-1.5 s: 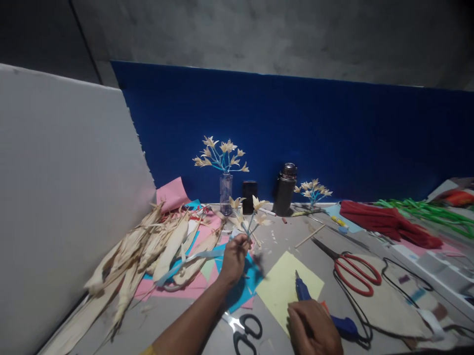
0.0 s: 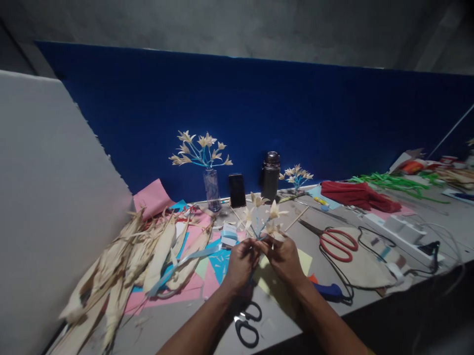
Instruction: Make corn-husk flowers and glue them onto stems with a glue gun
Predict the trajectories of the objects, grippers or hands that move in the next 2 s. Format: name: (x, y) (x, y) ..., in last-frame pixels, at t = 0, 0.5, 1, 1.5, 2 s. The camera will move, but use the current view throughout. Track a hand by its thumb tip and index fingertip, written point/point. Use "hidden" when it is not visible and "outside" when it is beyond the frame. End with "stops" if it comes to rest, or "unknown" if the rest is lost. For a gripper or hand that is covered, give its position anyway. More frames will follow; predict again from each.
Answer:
right hand: (257, 241)/(258, 248) (264, 239)/(262, 241) (264, 239)/(266, 247) (263, 240)/(266, 249) (260, 251)/(257, 257)

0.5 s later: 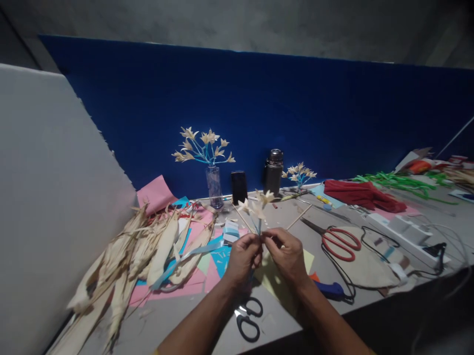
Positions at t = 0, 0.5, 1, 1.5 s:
right hand: (266, 236)/(264, 238) (266, 235)/(268, 244) (265, 237)/(268, 245) (262, 248)/(259, 253)

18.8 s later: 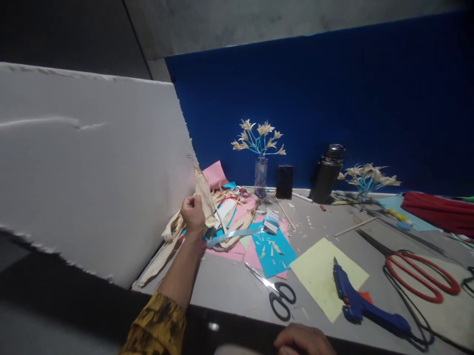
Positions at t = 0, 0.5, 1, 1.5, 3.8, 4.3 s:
long dried corn husk piece: (203, 195) (265, 232) (272, 247) (274, 263) (241, 264) (240, 266)
left hand: (198, 197)/(199, 200) (255, 233)/(254, 241) (261, 243)/(264, 256) (266, 234)/(265, 246) (246, 257)/(238, 260) (234, 260)/(227, 272)

